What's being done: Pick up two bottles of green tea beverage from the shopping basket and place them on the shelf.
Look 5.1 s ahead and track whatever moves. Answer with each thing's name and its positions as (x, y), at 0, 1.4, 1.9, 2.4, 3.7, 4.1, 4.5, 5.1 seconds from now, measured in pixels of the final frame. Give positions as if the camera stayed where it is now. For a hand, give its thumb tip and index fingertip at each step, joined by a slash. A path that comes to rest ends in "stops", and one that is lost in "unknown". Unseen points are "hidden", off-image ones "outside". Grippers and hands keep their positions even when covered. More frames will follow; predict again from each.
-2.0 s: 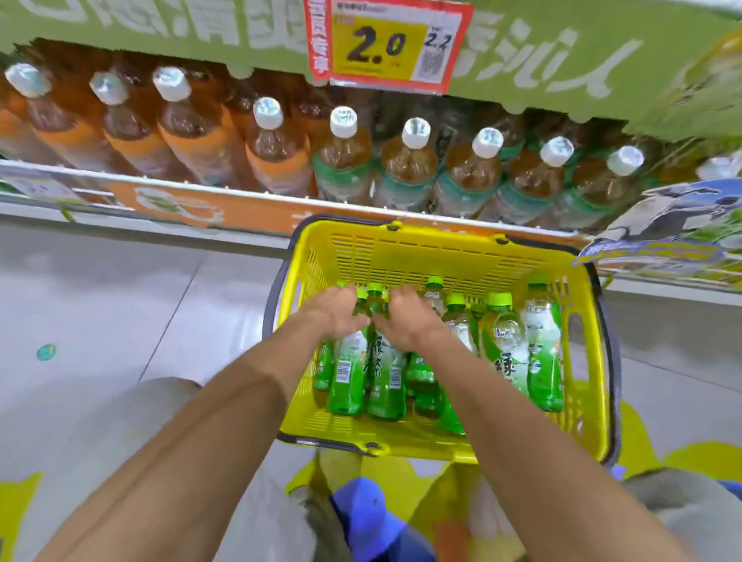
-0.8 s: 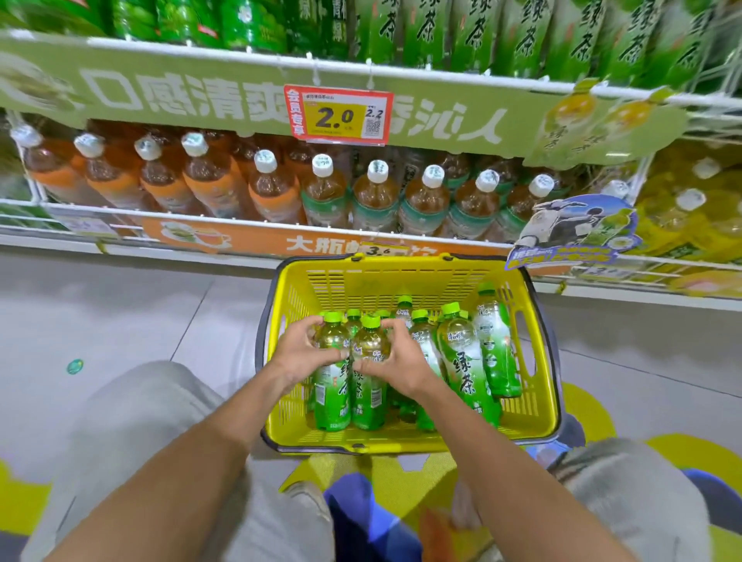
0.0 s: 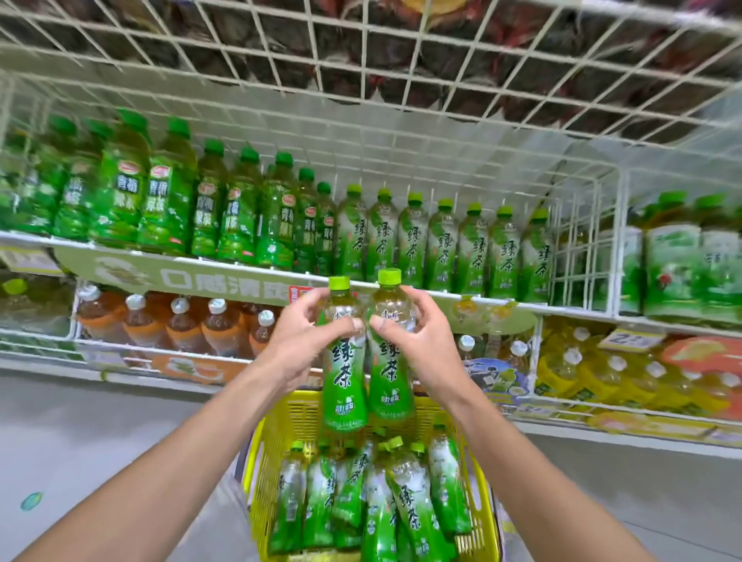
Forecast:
green tea bottle: (343, 357) (334, 235) (333, 237) (334, 235) (330, 224) stops
green tea bottle: (391, 348) (368, 231) (368, 235) (368, 234) (374, 240) stops
left hand: (367, 323)/(341, 287) (351, 200)/(337, 171) (350, 202)/(340, 182) (352, 178)/(333, 178) (393, 331)/(363, 311) (368, 395)/(346, 375) (377, 453)/(356, 448) (389, 453)/(377, 463)
right hand: (375, 323)/(395, 290) (365, 205)/(372, 190) (360, 207)/(369, 194) (366, 188)/(379, 196) (409, 335)/(419, 305) (388, 413)/(394, 387) (396, 459)/(414, 450) (402, 459)/(415, 449)

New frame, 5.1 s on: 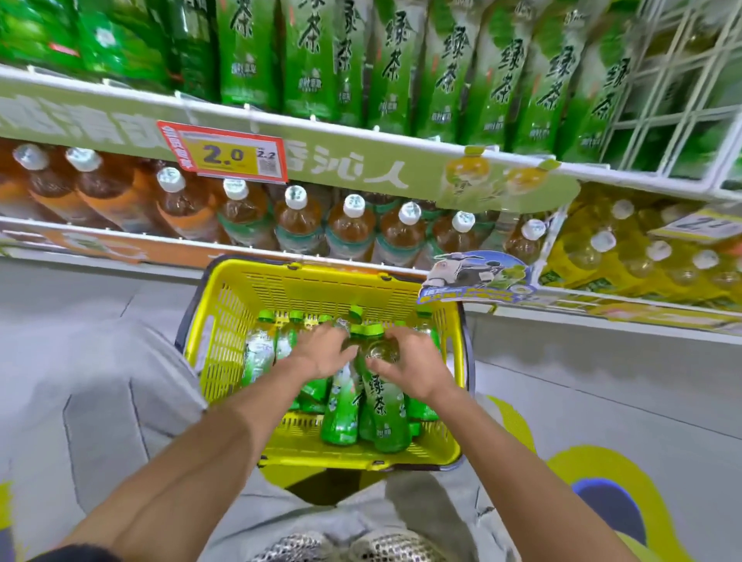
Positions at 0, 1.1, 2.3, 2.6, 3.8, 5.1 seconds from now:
green tea bottle: (343, 394) (347, 390) outside outside (373, 33) (376, 29)
green tea bottle: (384, 392) (390, 394) outside outside (436, 33) (442, 41)
left hand: (355, 346)/(341, 355) (369, 367)/(353, 340) outside outside outside outside
right hand: (367, 360)/(384, 346) (378, 369)/(404, 334) outside outside outside outside

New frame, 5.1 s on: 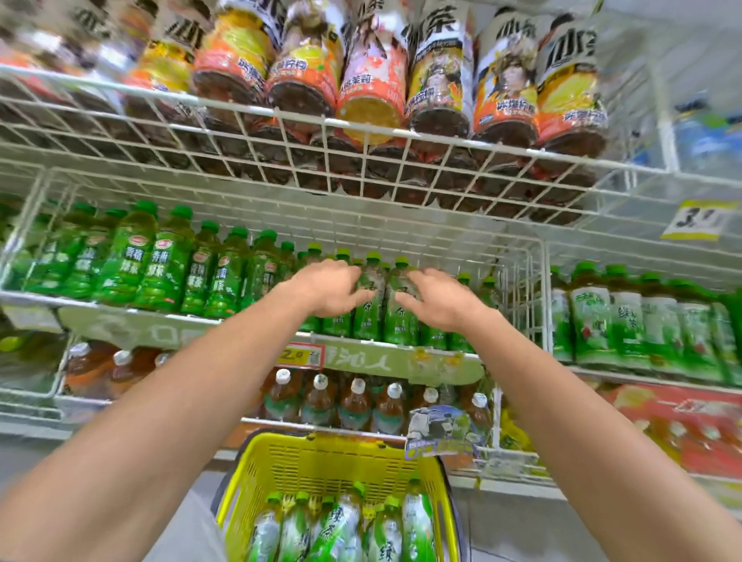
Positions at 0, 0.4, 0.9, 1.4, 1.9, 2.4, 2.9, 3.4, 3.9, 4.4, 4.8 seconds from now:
green tea bottle: (340, 527) (340, 527) (340, 527) (340, 527) (340, 527) (340, 527) (326, 558) (332, 538) (335, 462) (289, 412) (230, 407)
green tea bottle: (386, 535) (386, 535) (386, 535) (386, 535) (386, 535) outside outside (366, 543) (373, 457) (331, 416) (279, 412)
left hand: (374, 293)/(349, 282) (372, 321)/(343, 314) (374, 373)/(351, 352) (309, 454)/(290, 437) (325, 521)/(307, 512) (345, 544)/(327, 522) outside/(321, 557) (343, 556)/(319, 528) (353, 473)/(332, 430) (316, 408)/(287, 371) (254, 401)/(241, 375)
right hand: (396, 293)/(410, 274) (403, 327)/(415, 300) (395, 383)/(405, 351) (330, 459)/(340, 432) (356, 519)/(370, 502) (365, 533)/(378, 519) (350, 545)/(377, 535) (355, 521)/(384, 495) (360, 440)/(385, 425) (318, 398)/(344, 397) (260, 393)/(287, 373)

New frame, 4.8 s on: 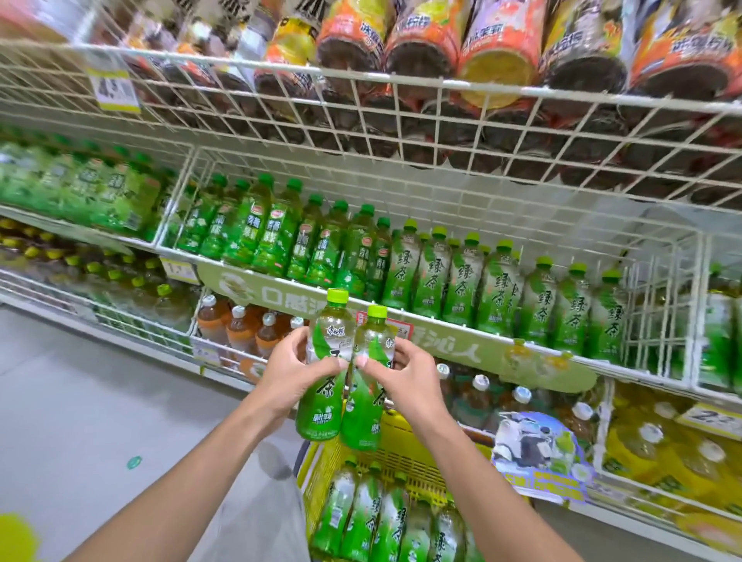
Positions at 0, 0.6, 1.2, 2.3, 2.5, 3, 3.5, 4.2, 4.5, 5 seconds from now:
green tea bottle: (326, 366) (501, 266) (539, 290) (528, 303) stops
green tea bottle: (368, 379) (546, 278) (575, 300) (564, 307) stops
left hand: (347, 365)/(336, 339) (534, 246)/(504, 247) (567, 266)/(547, 245) (550, 269)/(533, 264) (551, 266)/(533, 251) (516, 296)/(499, 267) (445, 304)/(423, 278) (377, 436)/(362, 417) (376, 474)/(363, 462) (382, 481)/(366, 481)
right hand: (353, 358)/(377, 344) (536, 252)/(569, 245) (565, 279)/(594, 276) (564, 285)/(581, 271) (568, 284)/(590, 271) (542, 301)/(558, 281) (456, 308)/(471, 275) (389, 445)/(405, 422) (390, 485)/(408, 480) (389, 489)/(401, 494)

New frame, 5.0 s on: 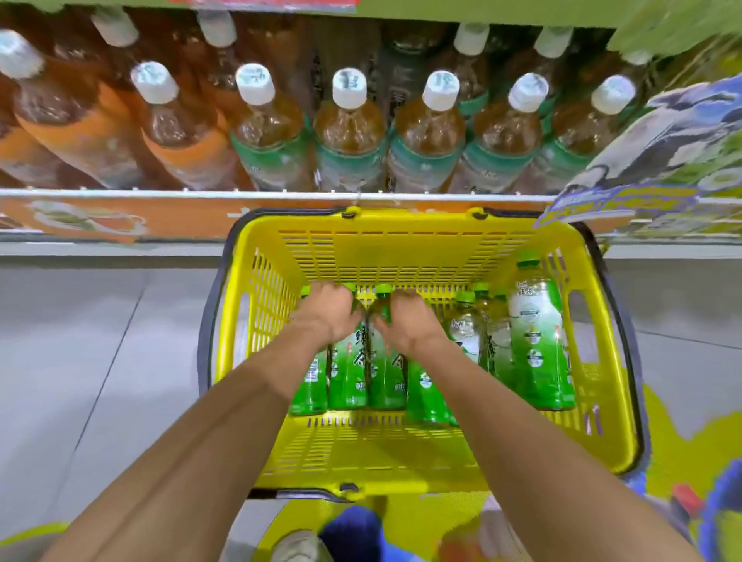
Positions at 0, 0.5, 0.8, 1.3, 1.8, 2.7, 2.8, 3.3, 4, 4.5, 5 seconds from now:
green tea bottle: (348, 353) (348, 358) (349, 384) (340, 382) (331, 286) outside outside outside outside outside outside
green tea bottle: (386, 353) (388, 357) (391, 382) (389, 382) (419, 257) outside outside outside outside outside outside
left hand: (363, 310)/(340, 317) (364, 318)/(338, 302) (364, 349)/(337, 321) (358, 362)/(332, 311) (352, 231)/(306, 145) unknown
right hand: (375, 315)/(392, 314) (375, 322)/(401, 307) (373, 357)/(395, 322) (366, 366)/(394, 313) (379, 203)/(429, 116) unknown

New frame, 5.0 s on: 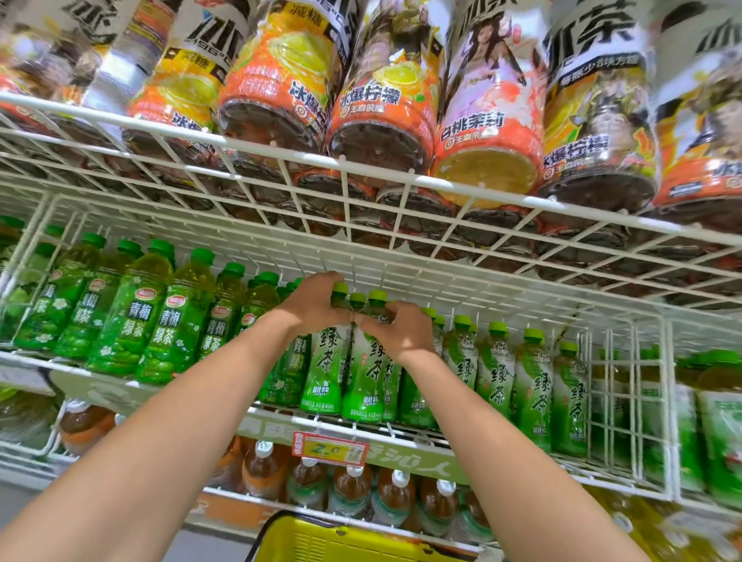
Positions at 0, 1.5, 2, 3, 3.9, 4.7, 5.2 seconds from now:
green tea bottle: (328, 351) (319, 319) stops
green tea bottle: (369, 358) (362, 321) stops
green tea bottle: outside outside outside outside outside (437, 429) (430, 390)
green tea bottle: outside outside outside outside outside (495, 436) (474, 396)
left hand: (356, 317)/(342, 278) outside/(351, 525) outside outside (366, 543)/(364, 533) (459, 342)/(423, 317) (450, 330)/(426, 295)
right hand: (356, 314)/(381, 319) outside/(407, 517) outside outside (374, 558)/(406, 493) (450, 368)/(490, 324) (440, 347)/(471, 316)

